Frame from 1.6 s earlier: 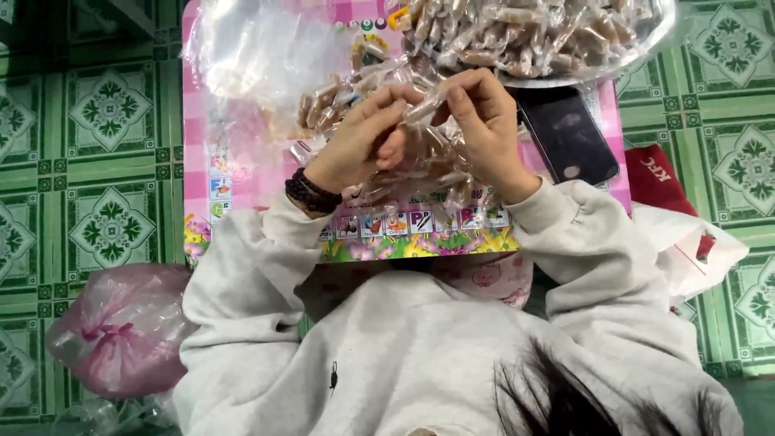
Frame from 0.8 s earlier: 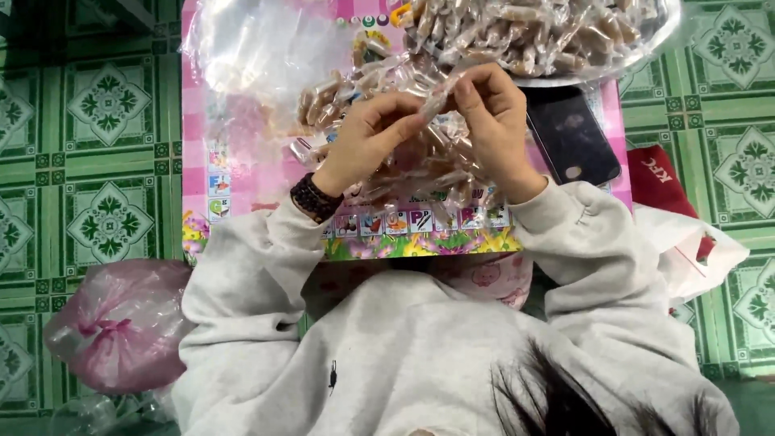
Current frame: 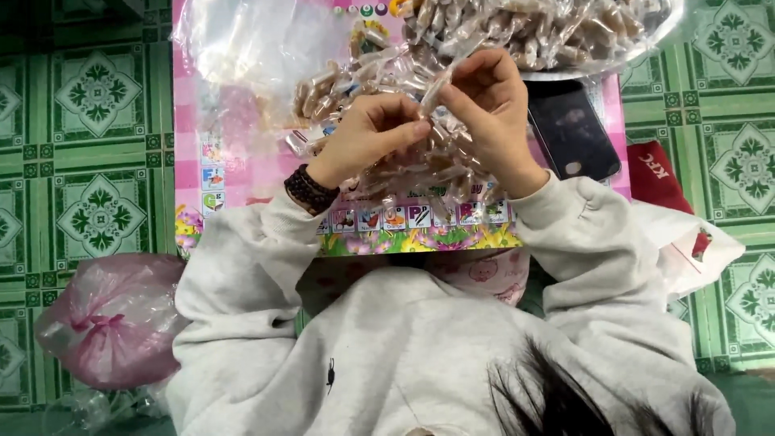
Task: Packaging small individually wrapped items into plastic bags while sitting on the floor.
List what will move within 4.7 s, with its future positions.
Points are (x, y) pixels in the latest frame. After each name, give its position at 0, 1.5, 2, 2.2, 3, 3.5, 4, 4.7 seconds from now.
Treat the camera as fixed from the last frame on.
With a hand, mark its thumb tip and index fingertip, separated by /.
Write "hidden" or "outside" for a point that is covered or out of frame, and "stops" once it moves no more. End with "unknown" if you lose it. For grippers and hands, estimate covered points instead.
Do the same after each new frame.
left hand: (424, 131)/(421, 129) (411, 119)/(409, 125) (409, 122)/(415, 136) (414, 126)/(417, 137) (439, 138)/(420, 115) (418, 127)/(416, 121) (414, 127)/(414, 125) (405, 103)/(409, 98)
right hand: (445, 95)/(465, 70) (442, 92)/(434, 82) (444, 103)/(429, 78) (443, 92)/(436, 83) (440, 98)/(445, 91) (440, 94)/(444, 97) (439, 120)/(437, 97) (436, 104)/(434, 99)

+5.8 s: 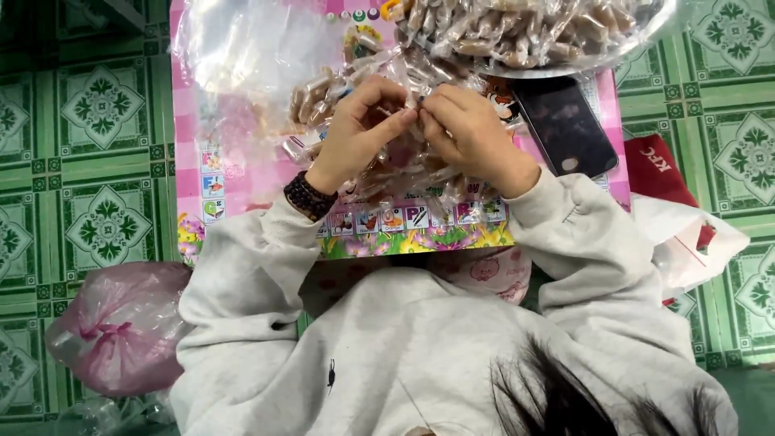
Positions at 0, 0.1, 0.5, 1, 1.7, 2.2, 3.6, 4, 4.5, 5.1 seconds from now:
left hand: (409, 119)/(408, 103) (410, 119)/(410, 103) (415, 130)/(416, 118) (415, 122)/(424, 117) (416, 123)/(425, 101) (413, 120)/(416, 110) (406, 121)/(413, 89) (402, 116)/(416, 97) (417, 123)/(412, 90) (403, 110)/(398, 67)
right hand: (424, 115)/(423, 111) (427, 119)/(425, 112) (423, 109)/(425, 109) (447, 88)/(447, 81) (440, 99)/(448, 91) (432, 115)/(436, 108) (418, 124)/(418, 111) (422, 112)/(434, 92) (424, 115)/(441, 85) (427, 111)/(441, 73)

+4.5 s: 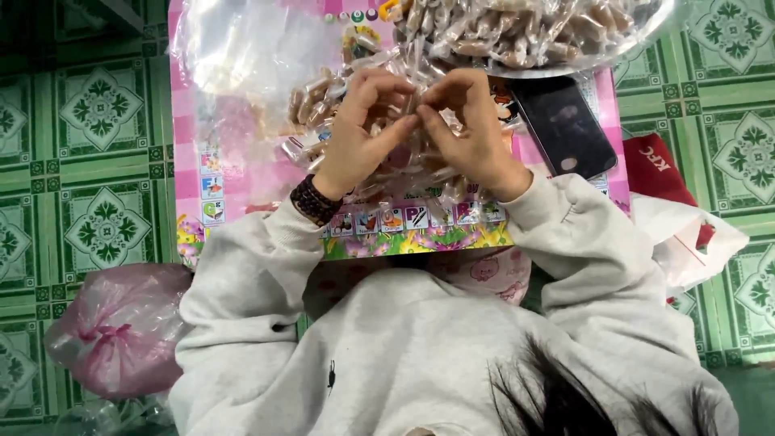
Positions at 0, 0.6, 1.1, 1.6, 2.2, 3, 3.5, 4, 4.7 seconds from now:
brown candy in clear wrapper: (413, 103) (410, 93) (422, 92) (428, 93) (423, 97) (416, 91) (410, 81) stops
left hand: (415, 123)/(410, 89) (401, 110)/(396, 67) (414, 120)/(408, 77) (413, 117)/(418, 94) (403, 109)/(421, 86) (396, 107)/(404, 85) (377, 84)/(390, 62) (390, 99)/(390, 78) (360, 69)/(356, 42)
right hand: (423, 115)/(439, 85) (425, 110)/(439, 73) (423, 113)/(429, 88) (425, 105)/(428, 112) (438, 101)/(440, 112) (431, 106)/(428, 105) (444, 93)/(440, 98) (439, 96)/(436, 98) (472, 73)/(468, 71)

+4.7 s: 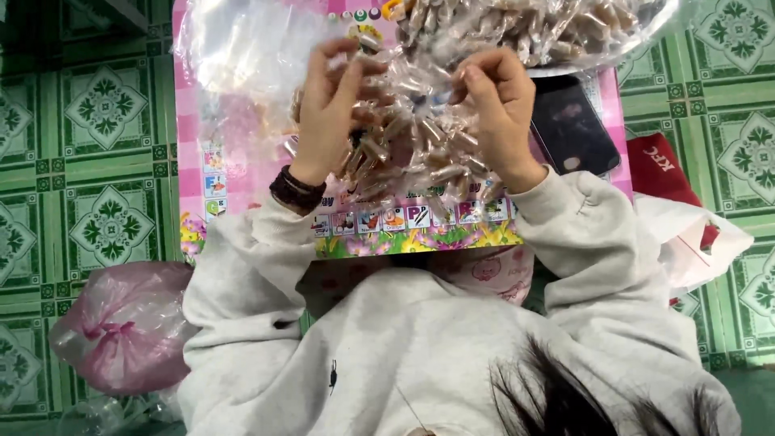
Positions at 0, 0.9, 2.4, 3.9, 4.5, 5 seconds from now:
left hand: (360, 70)/(356, 42) (380, 84)/(387, 54) (387, 116)/(390, 47) (365, 117)/(366, 28) (362, 113)/(360, 23) (250, 53)/outside
right hand: (472, 73)/(468, 71) (463, 74)/(464, 57) (434, 104)/(434, 53) (450, 104)/(447, 40) (454, 100)/(449, 29) (472, 86)/(458, 81)

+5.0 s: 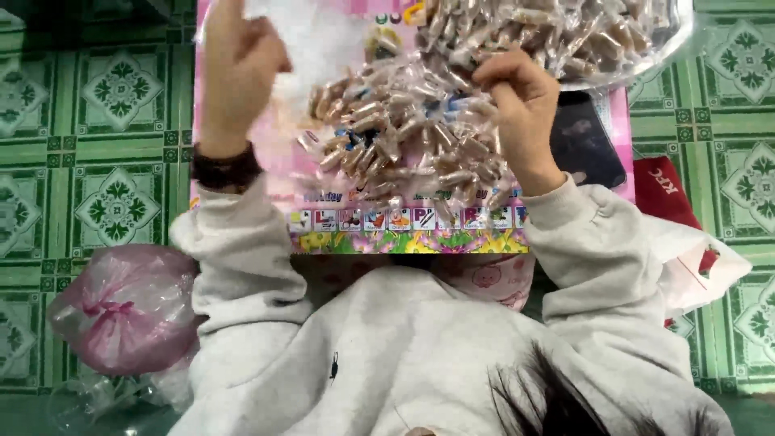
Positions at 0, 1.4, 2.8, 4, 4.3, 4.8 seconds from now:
left hand: (277, 41)/outside (254, 131)/(212, 95) (356, 77)/(353, 71) (348, 82)/(349, 70) (360, 94)/(369, 78) (368, 91)/(378, 81)
right hand: (493, 88)/(480, 82) (437, 124)/(430, 126) (436, 128)/(431, 129) (441, 107)/(438, 102) (469, 108)/(491, 113) (521, 114)/(539, 148)

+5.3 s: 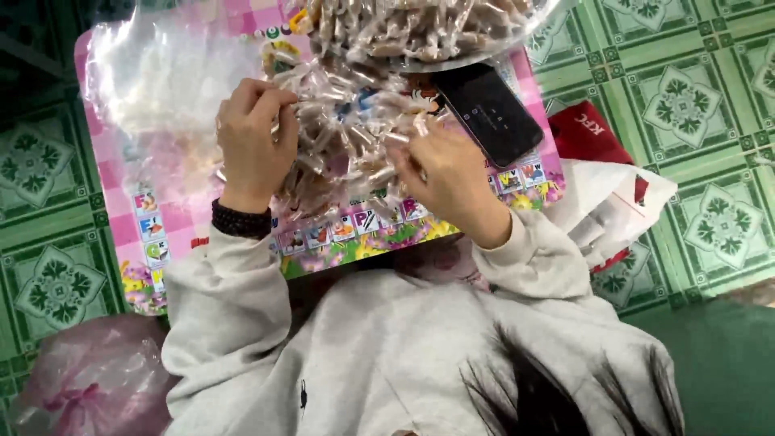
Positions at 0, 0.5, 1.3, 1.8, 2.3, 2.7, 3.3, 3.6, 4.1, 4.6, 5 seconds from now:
black smartphone: (488, 113) (488, 111) (497, 127) (499, 121) (497, 114) (489, 109) (483, 115) stops
left hand: (288, 110)/(296, 102) (286, 106)/(299, 105) (284, 106)/(298, 102) (283, 106)/(296, 104) (285, 106)/(298, 102) (291, 109)/(297, 102) (314, 139)/(318, 113) (320, 100)/(314, 87) (305, 101)/(304, 80) (306, 95)/(309, 100) (296, 91)/(302, 89)
right hand: (393, 152)/(412, 162) (482, 154)/(514, 114) (504, 176)/(535, 102) (496, 176)/(536, 107) (477, 154)/(488, 129) (481, 119)/(488, 90) (338, 129)/(302, 101) (348, 100)/(334, 83) (362, 94)/(360, 80) (334, 114)/(328, 97) (351, 137)/(333, 83)

